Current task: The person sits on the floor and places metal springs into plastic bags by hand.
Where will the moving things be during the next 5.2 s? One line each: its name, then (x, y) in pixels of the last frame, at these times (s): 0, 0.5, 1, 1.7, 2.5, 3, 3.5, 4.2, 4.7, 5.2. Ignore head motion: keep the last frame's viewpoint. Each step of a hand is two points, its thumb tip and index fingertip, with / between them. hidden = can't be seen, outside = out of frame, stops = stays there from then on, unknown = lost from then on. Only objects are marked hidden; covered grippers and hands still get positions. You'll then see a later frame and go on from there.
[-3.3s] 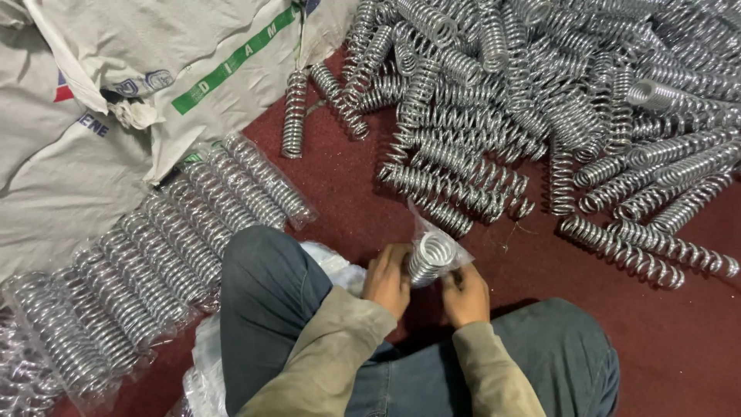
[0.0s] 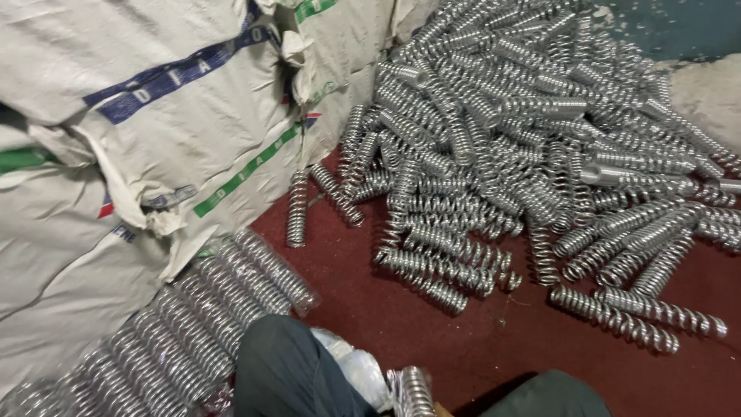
metal spring in clear plastic bag: hidden (206, 348) (91, 389) (85, 407) stops
silver coil spring: (435, 270) (435, 270) (435, 270) (435, 288) (406, 348) (406, 358) stops
clear plastic bag: hidden hidden hidden hidden (345, 318) (402, 405) (412, 404) outside (397, 414) (408, 293)

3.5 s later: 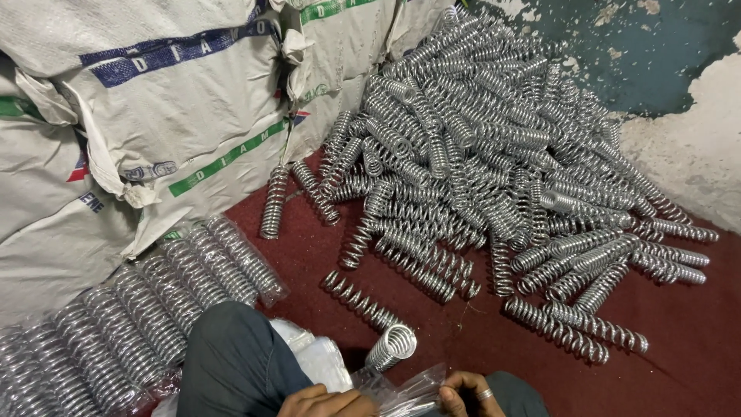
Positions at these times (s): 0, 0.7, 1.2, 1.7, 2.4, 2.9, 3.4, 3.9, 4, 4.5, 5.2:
silver coil spring: (391, 347) (391, 347) (391, 347) (391, 347) (401, 349) (427, 365) (406, 387) (408, 397) (417, 389) (201, 322) (139, 327)
clear plastic bag: (399, 395) (374, 407) (386, 397) (395, 290) (400, 346) (428, 364) (411, 391) (409, 398) (418, 391) (202, 322) (139, 327)
left hand: (363, 409)/outside (416, 410)/(413, 405) (375, 355)/(380, 363) (380, 338)/(386, 344) (387, 376)/(385, 334) (435, 408)/(429, 350) (448, 406)/(447, 380) outside/(448, 406) outside/(408, 390) (231, 330)/(189, 313) (158, 340)/(135, 315)
right hand: (442, 389)/(443, 389) (422, 404)/(427, 407) (420, 380)/(415, 385) (416, 353)/(407, 343) (405, 379)/(402, 368) (441, 384)/(446, 360) (432, 401)/(429, 389) outside/(437, 393) (455, 412)/(437, 384) outside/(356, 388) (406, 370)/(403, 348)

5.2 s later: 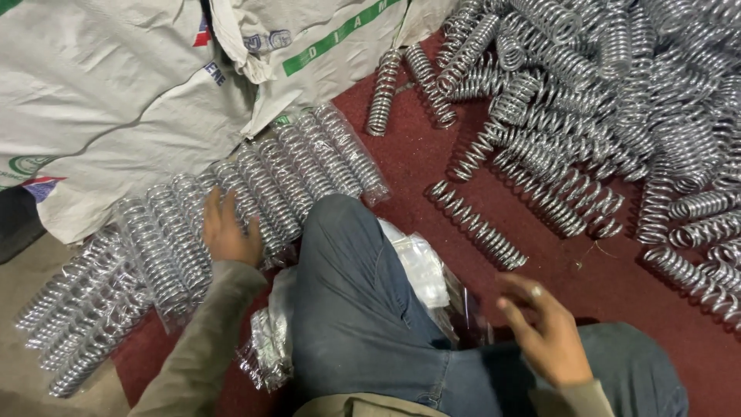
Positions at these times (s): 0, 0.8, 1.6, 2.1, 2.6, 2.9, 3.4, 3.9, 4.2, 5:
silver coil spring: (235, 203) (273, 210) stops
clear plastic bag: (235, 203) (273, 210) stops
silver coil spring: (476, 225) (480, 238) (497, 263) (491, 263) (539, 266) stops
clear plastic bag: hidden hidden (451, 301) (451, 295) (445, 256) (500, 339) (502, 298) (438, 253) (451, 297) (478, 353)
left hand: (252, 218)/(232, 190) (446, 305)/(450, 285) (444, 292)/(453, 272) (448, 291)/(451, 277) (482, 299)/(497, 301) (488, 305)/(493, 276) (471, 282)/(472, 278) (433, 239)/(429, 246) (422, 310)/(440, 300) (483, 319)/(488, 348)
right hand: (502, 302)/(499, 278) (474, 270)/(496, 253) (469, 269)/(479, 251) (466, 268)/(485, 257) (523, 293)/(556, 260) (522, 329)/(539, 302) (558, 341)/(536, 298) (501, 362)/(519, 300) (524, 325)/(513, 335) (496, 360)/(500, 359)

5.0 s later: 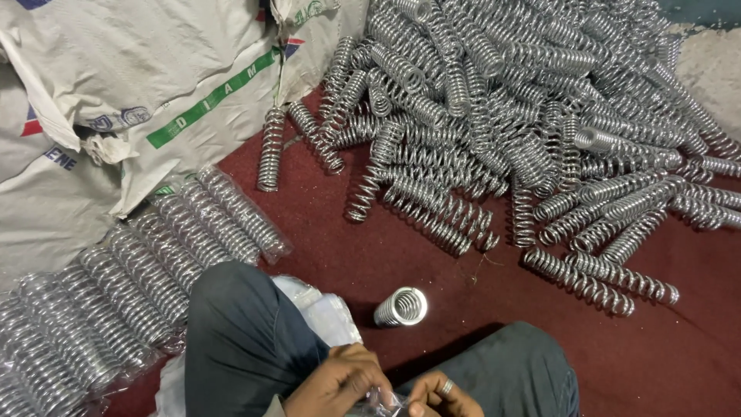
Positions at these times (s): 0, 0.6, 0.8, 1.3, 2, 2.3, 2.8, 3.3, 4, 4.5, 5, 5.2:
silver coil spring: (402, 308) (402, 308) (402, 308) (402, 308) (402, 308) (402, 308) (402, 308) (409, 302) (409, 274) (421, 348) (429, 370) (404, 343)
clear plastic bag: (382, 404) (398, 366) (415, 356) (409, 351) (409, 352) (411, 351) (417, 334) (402, 299) (410, 264) (421, 343) (427, 366) (404, 338)
left hand: (369, 373)/(387, 398) (379, 307)/(386, 326) (400, 292)/(403, 305) (399, 277)/(406, 290) (398, 278)/(402, 281) (391, 283)/(398, 291) (386, 289)/(391, 296) (375, 298)/(372, 294) (413, 316)/(391, 290) (445, 354)/(448, 334) (447, 412)/(402, 331) (389, 340)/(377, 323)
right hand: (407, 405)/(411, 402) (426, 333)/(423, 339) (439, 294)/(438, 302) (432, 283)/(427, 294) (436, 301)/(433, 295) (437, 301)/(443, 290) (428, 304)/(437, 299) (410, 307)/(410, 288) (395, 346)/(423, 292) (424, 356)/(416, 351) (460, 387)/(433, 344) (431, 378)/(417, 328)

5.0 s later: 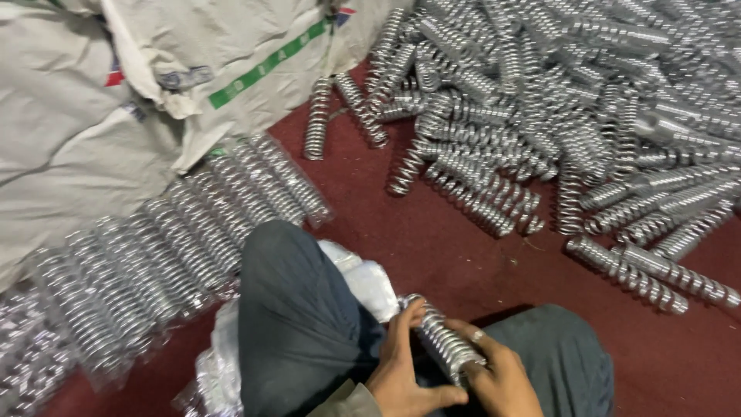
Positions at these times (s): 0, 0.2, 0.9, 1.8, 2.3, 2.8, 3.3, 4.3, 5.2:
silver coil spring: (443, 339) (422, 309) (181, 241) (133, 252) stops
clear plastic bag: (441, 337) (420, 307) (180, 241) (133, 252) stops
silver coil spring: (491, 182) (491, 182) (491, 182) (491, 182) (447, 172) (414, 226) (431, 247) (436, 263) (436, 263)
clear plastic bag: hidden hidden hidden hidden hidden hidden hidden (419, 358) (441, 375)
stack of flat plastic bags: (361, 281) (361, 281) (361, 281) (336, 261) (340, 268) stops
left hand: (458, 383)/(419, 303) (405, 310)/(395, 295) (198, 257)/(156, 221) (218, 293)/(216, 299) (335, 281)/(324, 257) (350, 255)/(341, 248) (358, 257)/(346, 241) (412, 353)/(422, 339) (431, 332)/(435, 324)
right hand: (473, 363)/(449, 320) (445, 351)/(434, 301) (428, 364)/(454, 320) (377, 276)/(386, 239) (460, 213)/(478, 180) (425, 241)/(437, 207) (415, 247)/(434, 208) (470, 304)/(466, 304) (449, 316)/(448, 316)

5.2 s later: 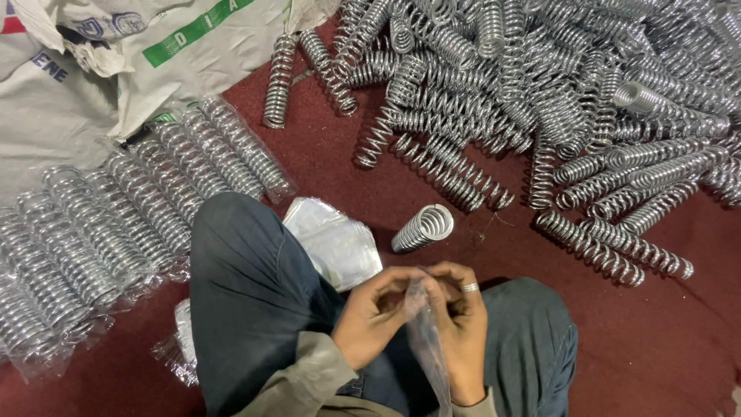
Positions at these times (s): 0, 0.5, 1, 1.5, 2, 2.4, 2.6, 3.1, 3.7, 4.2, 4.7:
clear plastic bag: (426, 336) (384, 330) (381, 323) (419, 273) (420, 284) (427, 284) (435, 286) (412, 291) (414, 291) (438, 258) (427, 260)
left hand: (416, 293)/(421, 286) (394, 282)/(405, 286) (400, 237)/(402, 249) (413, 194)/(414, 205) (415, 259)/(413, 242) (399, 247)/(403, 249) (420, 268)/(412, 256) (434, 270)/(436, 269) (418, 263)/(418, 265) (400, 257)/(396, 257) (417, 255)/(414, 219)
right hand: (435, 277)/(434, 277) (458, 290)/(454, 281) (434, 266)/(430, 271) (443, 209)/(434, 205) (439, 204)/(434, 205) (432, 222)/(430, 218) (434, 224)/(432, 218) (444, 195)/(450, 187) (429, 220)/(429, 216) (442, 241)/(442, 236) (428, 263)/(432, 238)

